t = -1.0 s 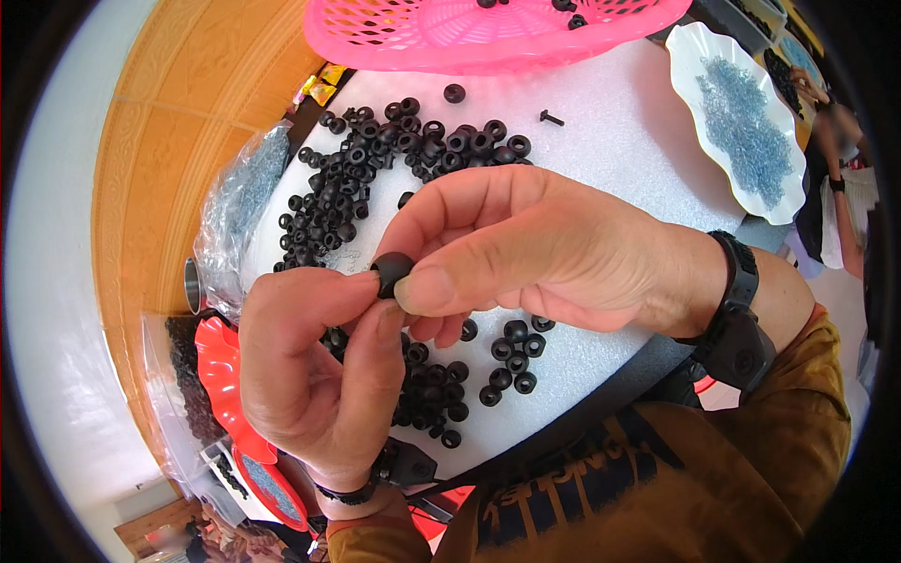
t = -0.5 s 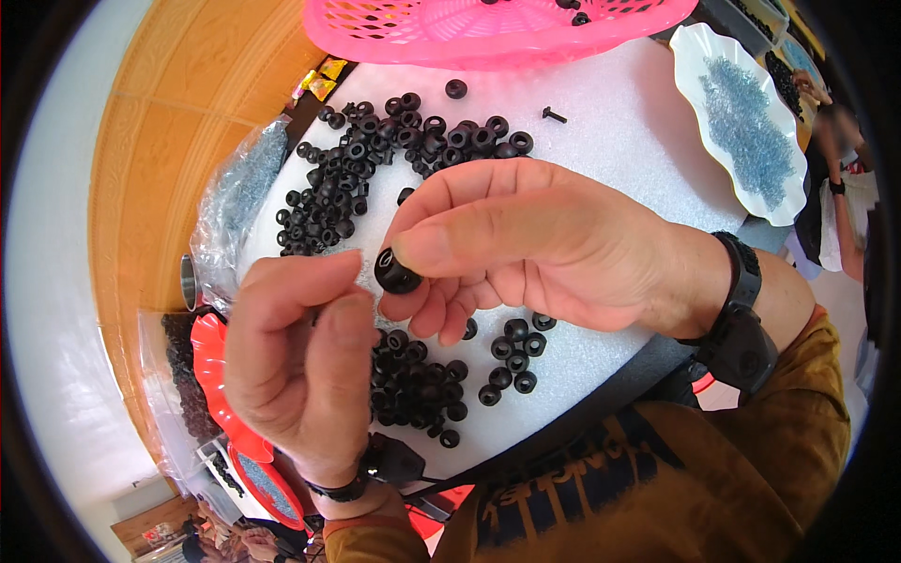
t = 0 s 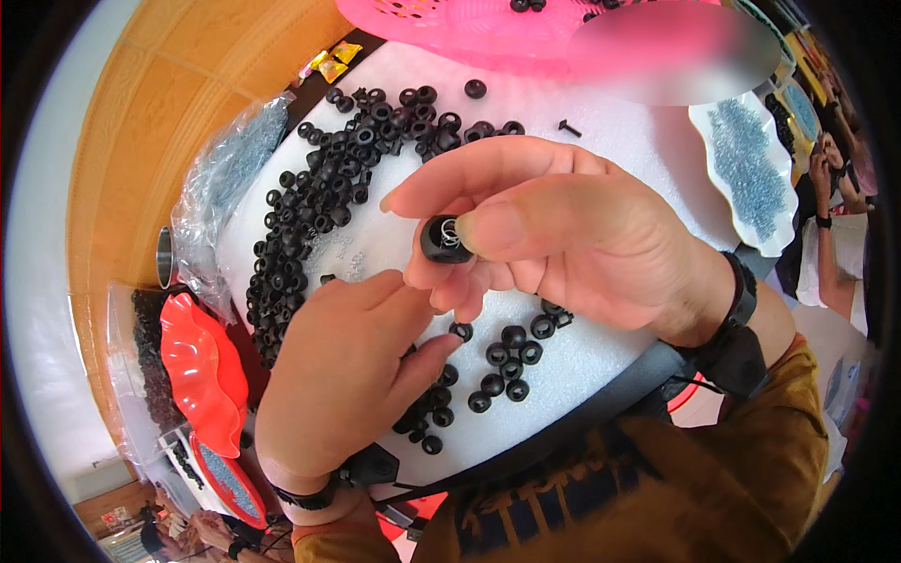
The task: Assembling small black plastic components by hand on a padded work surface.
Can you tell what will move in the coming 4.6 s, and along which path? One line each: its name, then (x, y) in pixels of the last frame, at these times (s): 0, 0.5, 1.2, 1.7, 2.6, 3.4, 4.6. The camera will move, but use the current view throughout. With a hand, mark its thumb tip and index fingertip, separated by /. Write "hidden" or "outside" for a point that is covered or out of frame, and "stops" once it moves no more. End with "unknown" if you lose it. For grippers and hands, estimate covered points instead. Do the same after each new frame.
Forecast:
round black plastic cord-lock shell with spring: (446, 239) (428, 211) (462, 146) (440, 201) (417, 274) (414, 293) (406, 285)
small black plastic plunger: hidden hidden hidden hidden (351, 288) (375, 290) (381, 267)
left hand: (442, 341)/(432, 312) (415, 329)/(422, 295) (424, 232)/(426, 202) (426, 249)/(429, 238) (381, 299)/(359, 235) (358, 301)/(355, 255) (431, 294)/(371, 222)
right hand: (489, 220)/(401, 207) (485, 150)/(404, 171) (500, 100)/(448, 142) (476, 183)/(445, 219) (437, 261)/(400, 260) (423, 268)/(408, 277) (423, 254)/(404, 270)

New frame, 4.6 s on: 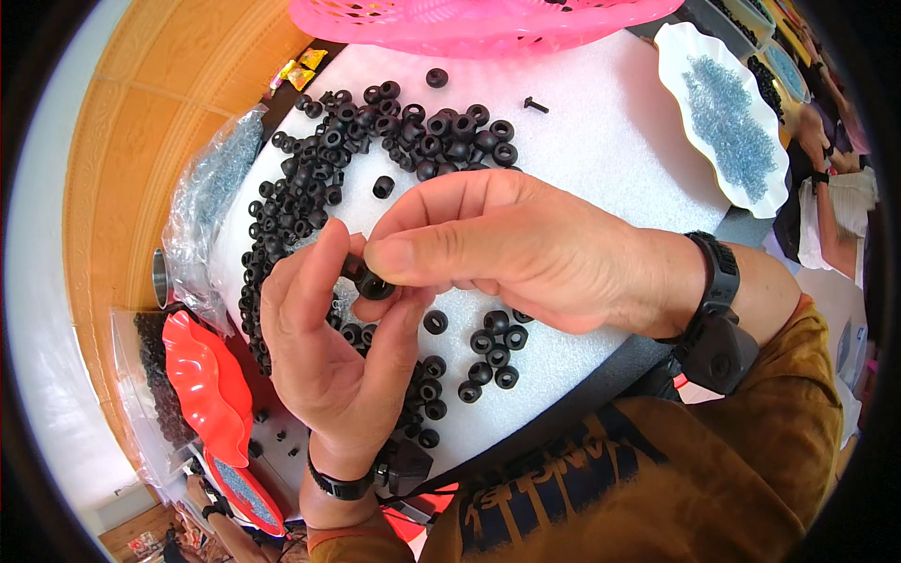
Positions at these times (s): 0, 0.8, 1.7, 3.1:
round black plastic cord-lock shell with spring: (374, 281) (369, 295) (383, 328) (364, 314)
small black plastic plunger: (352, 266) hidden hidden (342, 293)
left hand: (407, 289)/(335, 224) (400, 298)/(344, 239) (404, 331)/(357, 265) (399, 308)/(343, 247)
right hand: (379, 250)/(370, 267) (384, 286)/(361, 279) (387, 309)/(359, 303) (384, 296)/(365, 304)

